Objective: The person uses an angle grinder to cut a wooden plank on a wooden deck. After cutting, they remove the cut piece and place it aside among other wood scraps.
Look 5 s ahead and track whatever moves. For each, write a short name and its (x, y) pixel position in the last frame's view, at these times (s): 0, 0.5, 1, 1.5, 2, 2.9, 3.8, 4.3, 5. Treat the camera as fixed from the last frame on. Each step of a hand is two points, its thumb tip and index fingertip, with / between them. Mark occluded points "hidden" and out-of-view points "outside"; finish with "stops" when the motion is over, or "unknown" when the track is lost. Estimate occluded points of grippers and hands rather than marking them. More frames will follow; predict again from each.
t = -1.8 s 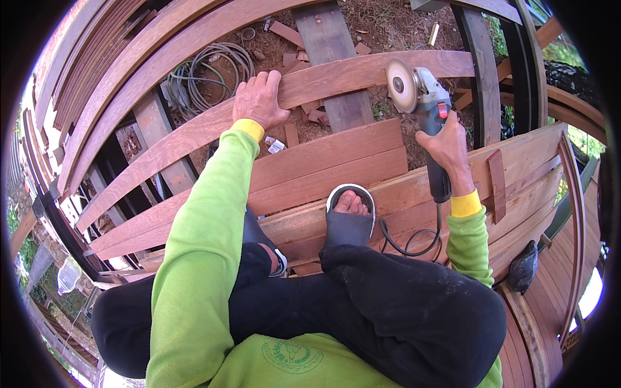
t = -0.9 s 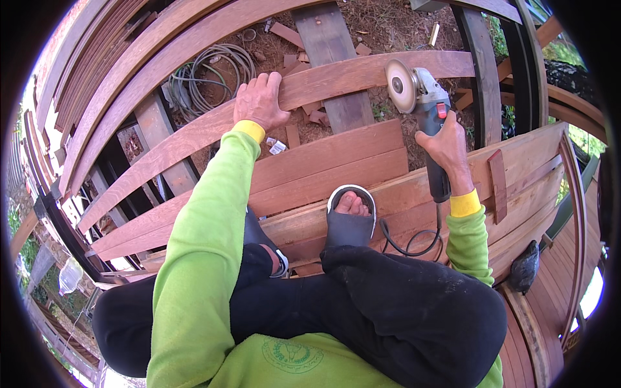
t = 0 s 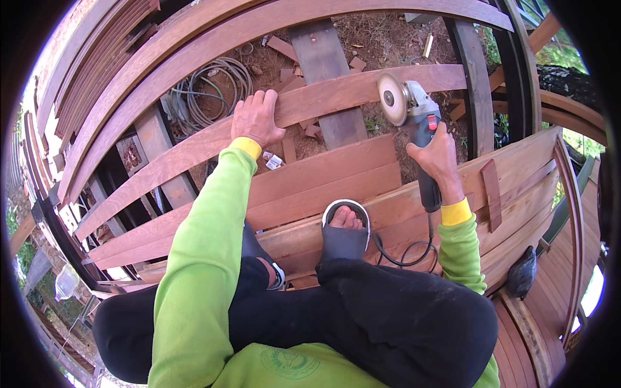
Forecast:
angle grinder: (423, 123) (422, 123) (423, 122) (422, 120) (421, 118) (421, 115) (422, 112) stops
right hand: (412, 144)/(433, 131) (411, 143)/(433, 130) (411, 142)/(434, 129) (411, 140)/(433, 128) (411, 139)/(433, 126) (412, 136)/(432, 123) stops

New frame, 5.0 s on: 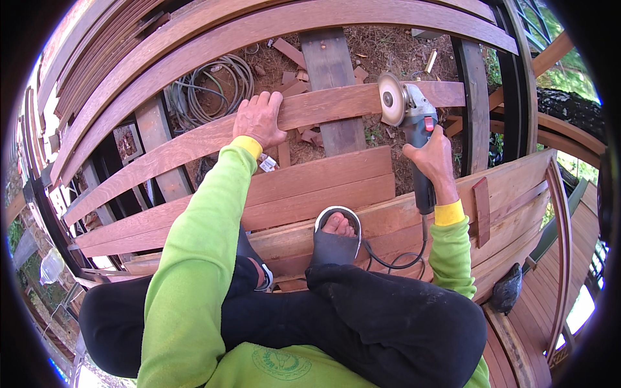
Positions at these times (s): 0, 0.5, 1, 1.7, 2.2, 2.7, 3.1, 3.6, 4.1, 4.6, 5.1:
angle grinder: (419, 125) (417, 124) (421, 130) (447, 134) (474, 161) (471, 162) (466, 159) (465, 156) (470, 151) (485, 159) (485, 152)
long reddish wooden plank: (227, 133) (228, 133) (229, 134) (230, 136) (256, 131) (271, 123) (247, 129) (170, 159) (136, 187) (157, 190) (183, 219)
right hand: (409, 146)/(430, 134) (409, 145)/(429, 133) (411, 151)/(433, 139) (434, 143)/(454, 139) (464, 158)/(473, 154) (460, 161)/(468, 157) (456, 158)/(464, 155) (461, 155)/(465, 152) (447, 144)/(451, 144) (470, 148)/(474, 145) (476, 145)/(482, 144)

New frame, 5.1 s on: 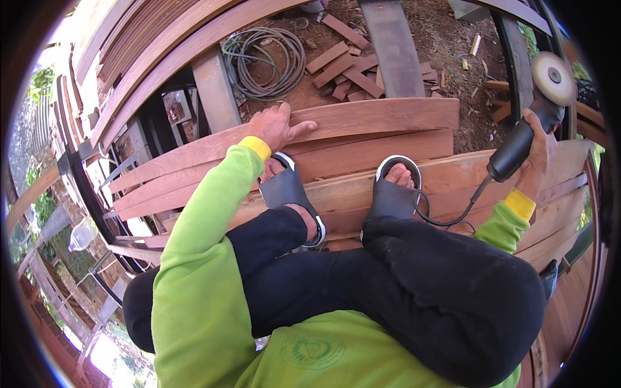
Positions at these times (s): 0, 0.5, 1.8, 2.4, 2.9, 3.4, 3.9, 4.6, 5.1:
angle grinder: (536, 118) (525, 129) (528, 116) (525, 131) (527, 135) (529, 139) (529, 137) (533, 132) (527, 130)
long reddish wooden plank: (244, 139) (220, 143) (240, 156) (268, 155) stops
long reddish wooden plank: (212, 34) (212, 34) (212, 34) (296, 2) (296, 11) (283, 59) (249, 77) (252, 99) (293, 85)
left hand: (316, 125)/(285, 115) (288, 124)/(263, 123) (309, 128)/(286, 133) (300, 19)/outside (286, 32)/(285, 1) (292, 73)/(288, 38) (293, 82)/(280, 52) (272, 110)/(266, 79) (297, 102)/(294, 70)
right hand: (528, 108)/(532, 112) (507, 112)/(505, 116) (519, 112)/(528, 108) (515, 126)/(526, 124) (516, 132)/(526, 132) (520, 136)/(528, 137) (519, 122)/(519, 128) (520, 124)/(516, 134) (517, 125)/(525, 124)

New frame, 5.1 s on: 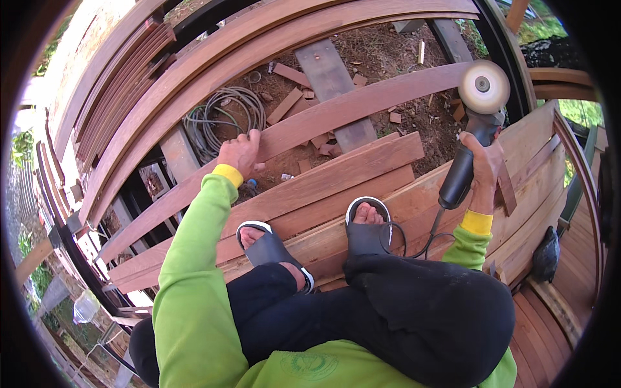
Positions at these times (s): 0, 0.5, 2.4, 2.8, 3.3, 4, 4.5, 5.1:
angle grinder: (475, 131) (462, 129) (425, 119) stops
long reddish wooden plank: (253, 150) (250, 146) (251, 135) stops
left hand: (259, 169)/(250, 140) (244, 170)/(240, 138) (313, 128)/(292, 99) stops
right hand: (464, 131)/(473, 125) (452, 130)/(463, 121) (421, 135)/(436, 121) stops

